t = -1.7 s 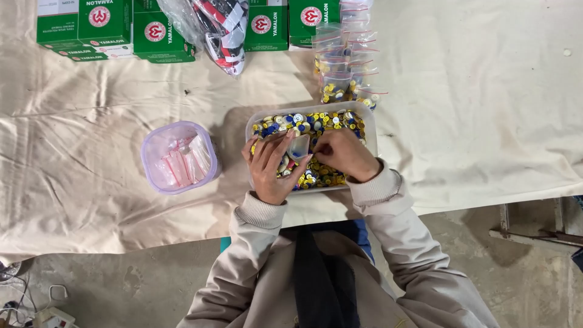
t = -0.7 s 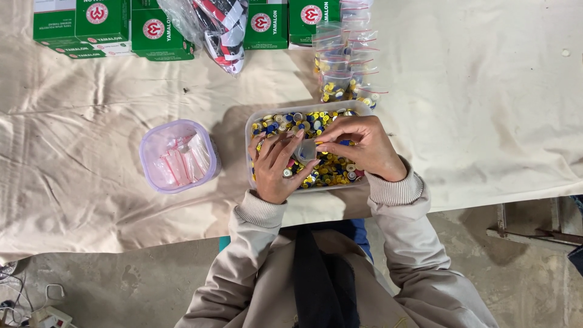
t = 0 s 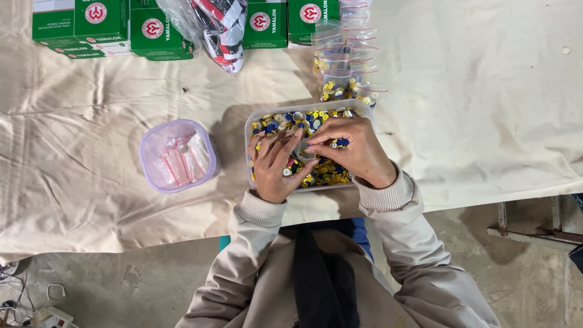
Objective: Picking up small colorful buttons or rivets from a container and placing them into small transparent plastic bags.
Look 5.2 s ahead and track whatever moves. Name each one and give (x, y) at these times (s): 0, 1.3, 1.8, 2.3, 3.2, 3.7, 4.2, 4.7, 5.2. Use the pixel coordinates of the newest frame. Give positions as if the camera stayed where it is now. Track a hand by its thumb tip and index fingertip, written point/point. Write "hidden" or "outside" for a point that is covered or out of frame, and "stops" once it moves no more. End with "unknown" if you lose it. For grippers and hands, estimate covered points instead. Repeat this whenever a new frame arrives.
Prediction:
pinch of blue and yellow buttons: hidden hidden (324, 145) (320, 144) (310, 140) (308, 145) (309, 149) (309, 146) hidden
left hand: (314, 157)/(301, 131) (307, 151)/(285, 126) (313, 156)/(296, 129) stops
right hand: (309, 146)/(305, 141) (319, 159)/(320, 154) (327, 149)/(325, 139) (319, 150)/(317, 139) (306, 145)/(306, 135) (307, 150)/(307, 141) (315, 151)/(309, 145) (312, 149)/(306, 144) (316, 143)/(312, 130)

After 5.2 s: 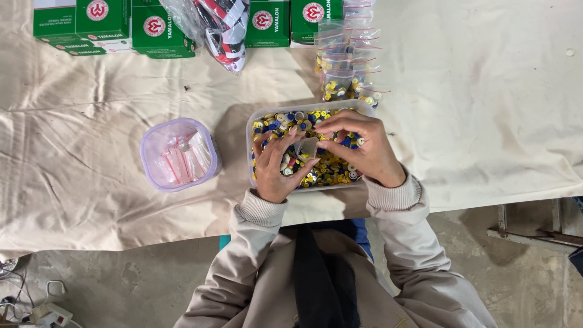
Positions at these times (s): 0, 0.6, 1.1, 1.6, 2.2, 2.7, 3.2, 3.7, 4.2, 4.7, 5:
pinch of blue and yellow buttons: hidden hidden (328, 140) (322, 140) (317, 140) (314, 145) (310, 148) hidden hidden hidden hidden
right hand: (318, 143)/(314, 130) (322, 152)/(316, 146) (326, 142)/(324, 139) (321, 146)/(319, 136) (314, 146)/(311, 136) (310, 150)/(311, 143) (303, 156)/(307, 144) (323, 127)/(322, 125) (324, 146)/(315, 134) (319, 147)/(320, 145) (327, 139)/(329, 135)

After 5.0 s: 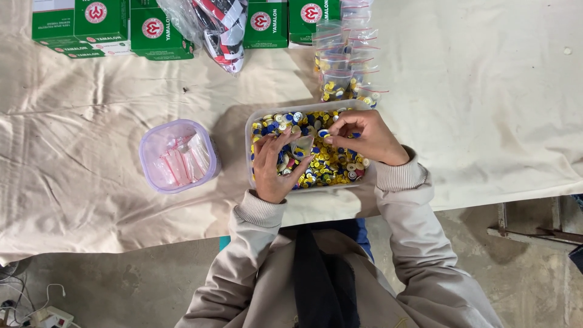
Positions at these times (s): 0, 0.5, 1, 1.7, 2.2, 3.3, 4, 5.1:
pinch of blue, white and yellow buttons: (324, 135) (316, 144) (313, 143) hidden hidden hidden hidden hidden
right hand: (326, 140)/(328, 136) (318, 148)/(317, 143) (315, 145)/(309, 143) (330, 139)/(318, 131) (322, 140)/(326, 140) (314, 146)/(313, 140) (327, 175)/(331, 171) (318, 143)/(315, 138)

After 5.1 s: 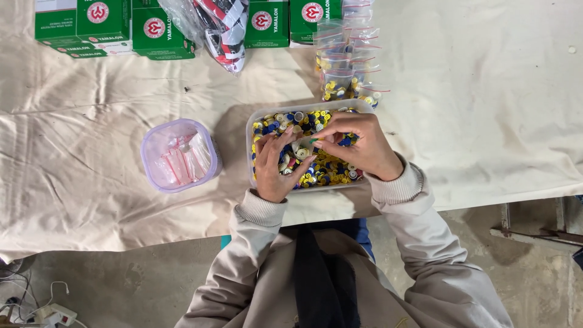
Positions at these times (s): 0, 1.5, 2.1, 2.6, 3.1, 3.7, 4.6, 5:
pinch of blue and yellow buttons: hidden hidden (320, 153) (317, 141) (314, 140) (310, 141) stops
right hand: (317, 143)/(314, 138) (319, 161)/(316, 156) (318, 154)/(319, 150) (319, 145)/(318, 136) (312, 142)/(312, 133) (308, 145)/(306, 134) (312, 145)/(306, 141) (308, 146)/(301, 140)

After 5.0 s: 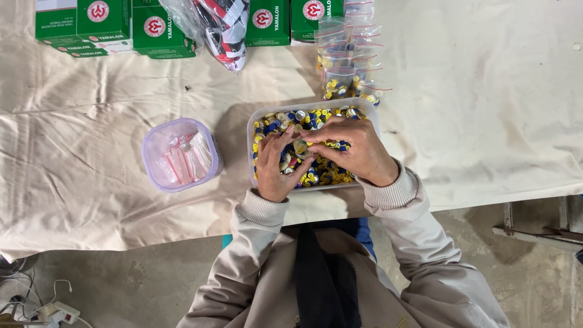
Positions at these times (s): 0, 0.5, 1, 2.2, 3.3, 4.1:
right hand: (309, 146)/(302, 139) (331, 148)/(328, 144) (329, 167)/(331, 161) (315, 147)/(310, 133) (306, 142)/(304, 132) (311, 146)/(313, 138)

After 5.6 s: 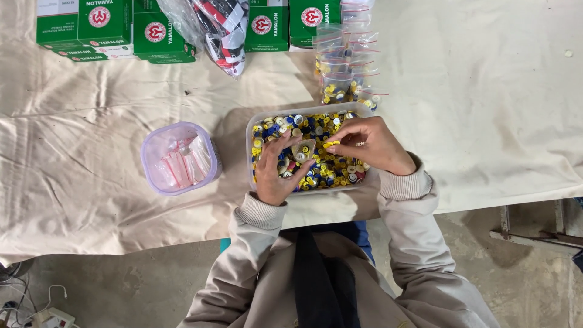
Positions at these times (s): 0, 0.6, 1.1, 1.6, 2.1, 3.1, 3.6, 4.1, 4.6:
pinch of yellow buttons: (331, 144) (319, 145) (308, 150) hidden hidden hidden hidden hidden hidden
right hand: (329, 148)/(326, 140) (313, 152)/(312, 142) (305, 155)/(306, 139) (300, 154)/(307, 146) (318, 167)/(318, 167) (314, 150)/(311, 139) (305, 147)/(301, 135) (309, 142)/(304, 131) (317, 177)/(321, 172)

